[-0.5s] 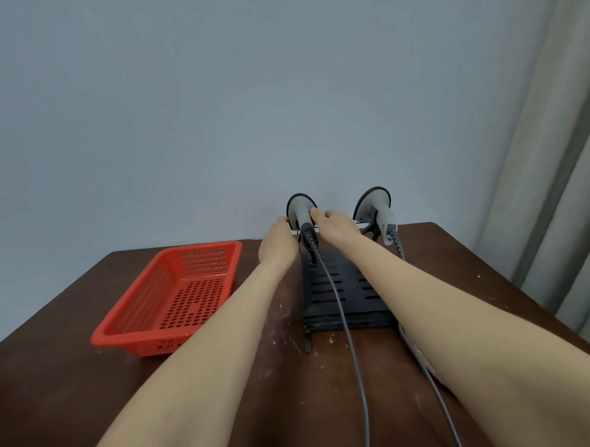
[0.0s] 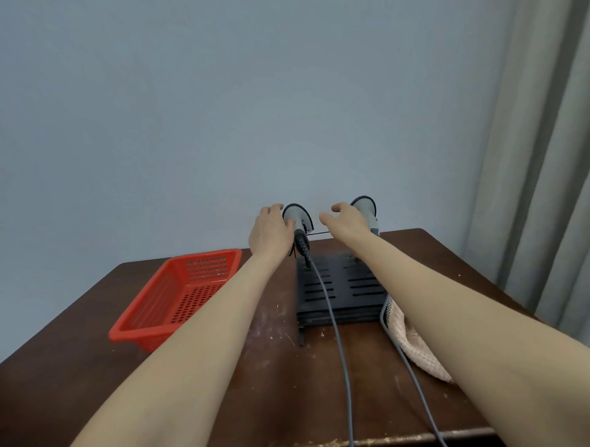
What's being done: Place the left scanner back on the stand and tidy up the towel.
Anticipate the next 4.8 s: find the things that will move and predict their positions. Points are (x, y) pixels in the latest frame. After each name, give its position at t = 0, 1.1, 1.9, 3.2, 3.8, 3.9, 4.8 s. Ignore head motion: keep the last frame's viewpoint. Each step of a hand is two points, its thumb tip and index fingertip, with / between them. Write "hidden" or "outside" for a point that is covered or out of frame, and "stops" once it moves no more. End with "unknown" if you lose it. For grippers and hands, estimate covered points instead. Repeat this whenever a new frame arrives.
peach knitted towel: (415, 346) (415, 346) (436, 325) (345, 275) (304, 271) (298, 266) (222, 246)
left hand: (288, 215)/(278, 202) (399, 238)/(402, 230) (417, 274)/(421, 264) (322, 221)/(314, 222) (254, 248)/(254, 237) (246, 240)/(244, 238) (213, 226)/(213, 240)
right hand: (324, 213)/(333, 206) (401, 244)/(417, 231) (438, 277)/(432, 277) (378, 260)/(380, 239) (348, 228)/(348, 228) (340, 222)/(349, 234) (230, 230)/(223, 232)

